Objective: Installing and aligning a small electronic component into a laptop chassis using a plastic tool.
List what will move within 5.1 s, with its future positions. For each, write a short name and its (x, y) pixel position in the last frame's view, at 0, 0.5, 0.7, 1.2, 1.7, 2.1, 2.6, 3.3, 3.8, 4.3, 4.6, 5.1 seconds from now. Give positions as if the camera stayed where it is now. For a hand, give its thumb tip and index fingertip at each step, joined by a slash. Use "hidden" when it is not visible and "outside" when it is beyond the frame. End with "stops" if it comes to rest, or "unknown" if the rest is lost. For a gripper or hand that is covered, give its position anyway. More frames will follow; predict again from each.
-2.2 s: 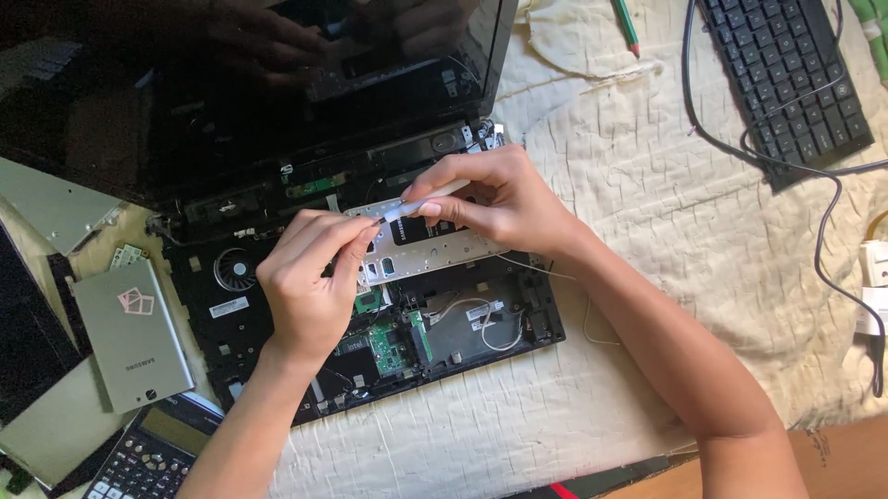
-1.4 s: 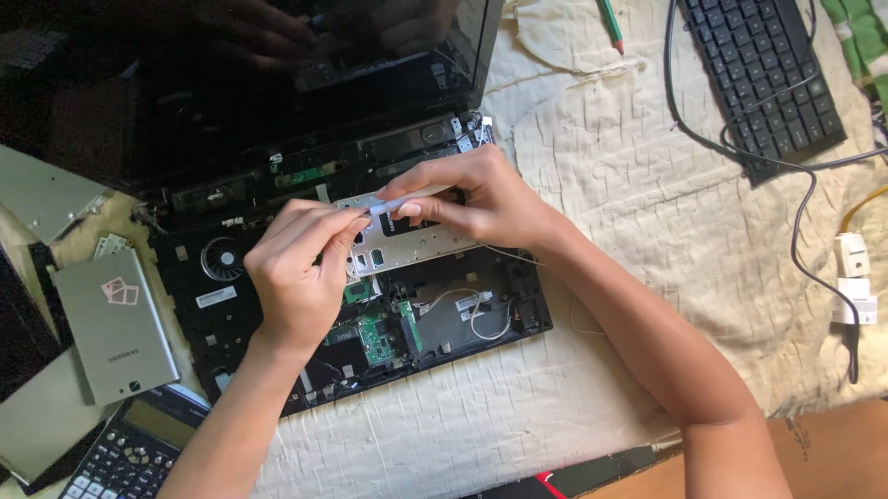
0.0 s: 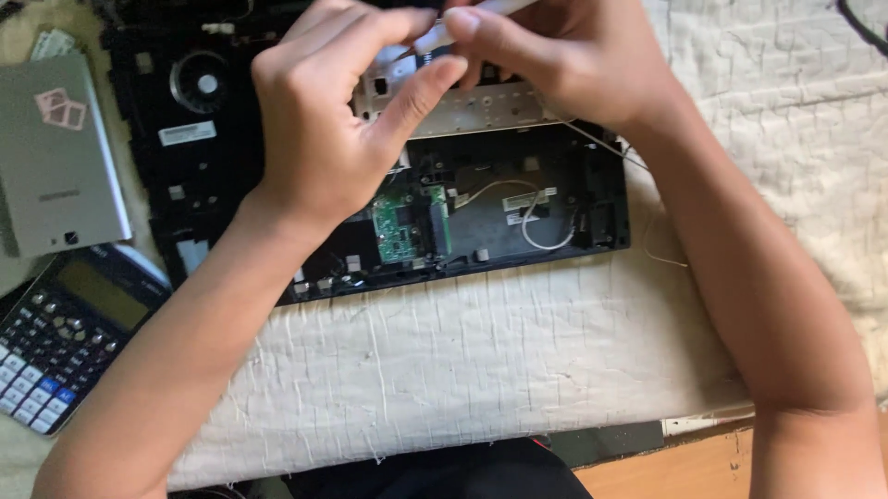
white precision screwdriver: (472, 18) (513, 40) (469, 82) (410, 98) (407, 99) (405, 104) (418, 94) hidden hidden (397, 80) hidden hidden
opened Samsung phone with black battery: (465, 90) (465, 90) (465, 90) (465, 90) (465, 90) (465, 90) (465, 90) (457, 44) (459, 43) (450, 55) stops
left hand: (460, 60)/(437, 30) (351, 15)/(339, 72) outside/(313, 80) (336, 2)/(347, 47) (343, 3)/(344, 60) (345, 1)/(343, 64) (328, 20)/(345, 42) (416, 114)/(407, 104) (417, 138)/(434, 106) (418, 127)/(428, 116) (405, 136)/(409, 84) (407, 124)/(427, 113)
right hand: (455, 23)/(452, 38) (464, 26)/(503, 66) (400, 89)/(445, 85) (369, 106)/(407, 102) (366, 108)/(406, 106) (365, 115)/(396, 107) (358, 100)/(435, 89) (350, 75)/(463, 130) (447, 75)/(437, 91) (473, 48)/(447, 85) (393, 46)/(423, 55) (431, 46)/(429, 83)

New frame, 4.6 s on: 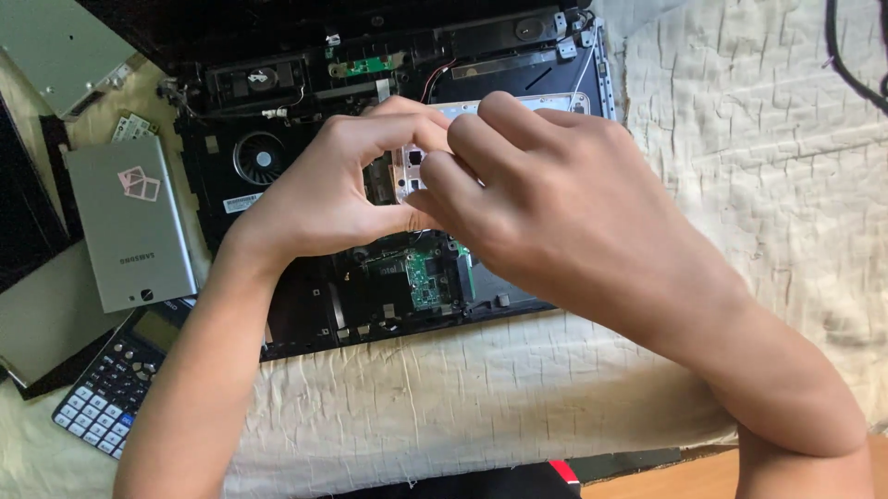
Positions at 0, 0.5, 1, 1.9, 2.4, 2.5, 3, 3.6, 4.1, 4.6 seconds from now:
white precision screwdriver: hidden hidden hidden hidden hidden hidden hidden hidden (479, 107) outside
left hand: (445, 214)/(450, 177) (446, 204)/(464, 197) (439, 211)/(428, 198) (430, 210)/(452, 185) (452, 224)/(461, 182) (447, 225)/(458, 179) (454, 217)/(457, 190) (438, 233)/(455, 175) (336, 85)/(357, 74) (351, 89)/(381, 101)
right hand: (440, 157)/(467, 169) (473, 160)/(472, 193) (438, 159)/(478, 195) (371, 212)/(436, 179) (487, 190)/(450, 211) (486, 186)/(450, 207) (490, 195)/(436, 192) (490, 224)/(448, 199) (483, 97)/(476, 96) outside

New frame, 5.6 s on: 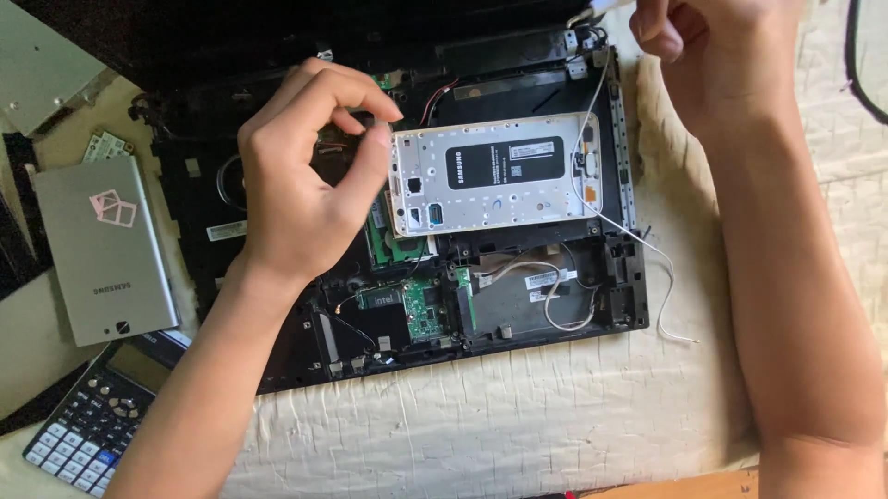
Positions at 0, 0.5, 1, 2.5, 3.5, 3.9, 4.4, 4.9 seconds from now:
white precision screwdriver: (605, 6) (528, 101) (502, 119) (473, 102) (484, 110) (477, 114) (466, 112) hidden
left hand: (380, 124)/(392, 125) (456, 160)/(427, 136) (442, 148)/(430, 152) (378, 103)/(371, 108) (386, 123)/(384, 125) (383, 122)/(370, 119) (398, 130)/(387, 123) (333, 182)/(325, 79)
right hand: (667, 21)/(666, 27) (487, 94)/(517, 98) (461, 119)/(480, 121) (461, 106)/(460, 92) (459, 111)/(461, 102) (449, 129)/(456, 98) (503, 124)/(512, 114) unknown

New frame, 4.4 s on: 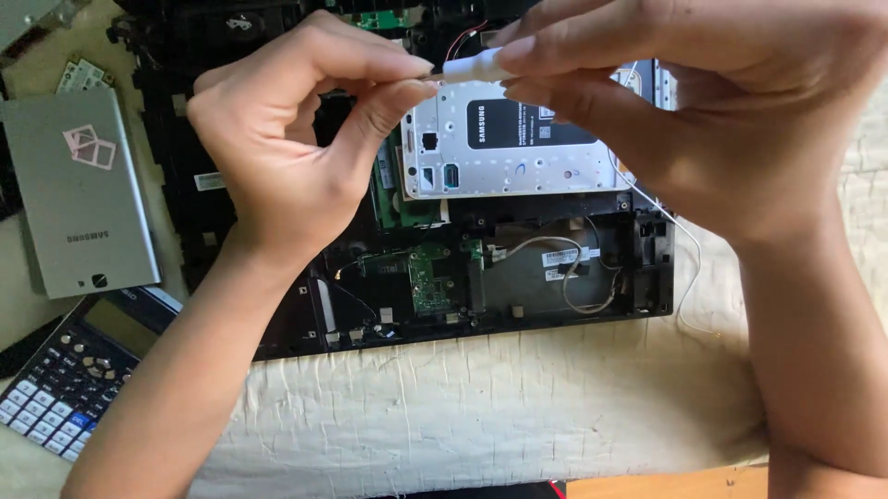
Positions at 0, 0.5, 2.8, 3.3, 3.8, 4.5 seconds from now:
white precision screwdriver: (511, 62) hidden hidden hidden (677, 79) (630, 104)
left hand: (430, 79)/(416, 72) (354, 133)/(347, 12) (328, 59)/(379, 83) (336, 48)/(382, 79) (351, 43)/(393, 80) (390, 58)/(420, 110)

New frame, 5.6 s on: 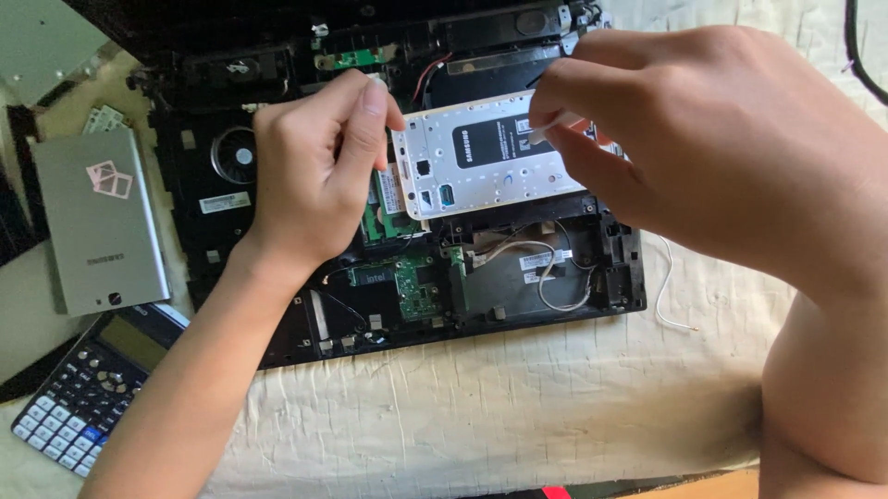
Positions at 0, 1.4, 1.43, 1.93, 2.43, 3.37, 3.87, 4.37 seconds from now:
white precision screwdriver: (562, 121) (559, 131) (560, 130) (560, 131) (544, 156) (559, 150) (566, 153) (559, 157)
right hand: (561, 131)/(558, 128) (547, 141)/(560, 146) (546, 141)/(560, 145) (547, 139)/(561, 146) (532, 160)/(552, 165) (555, 156)/(584, 166) (561, 161)/(590, 171) (556, 165)/(595, 178)

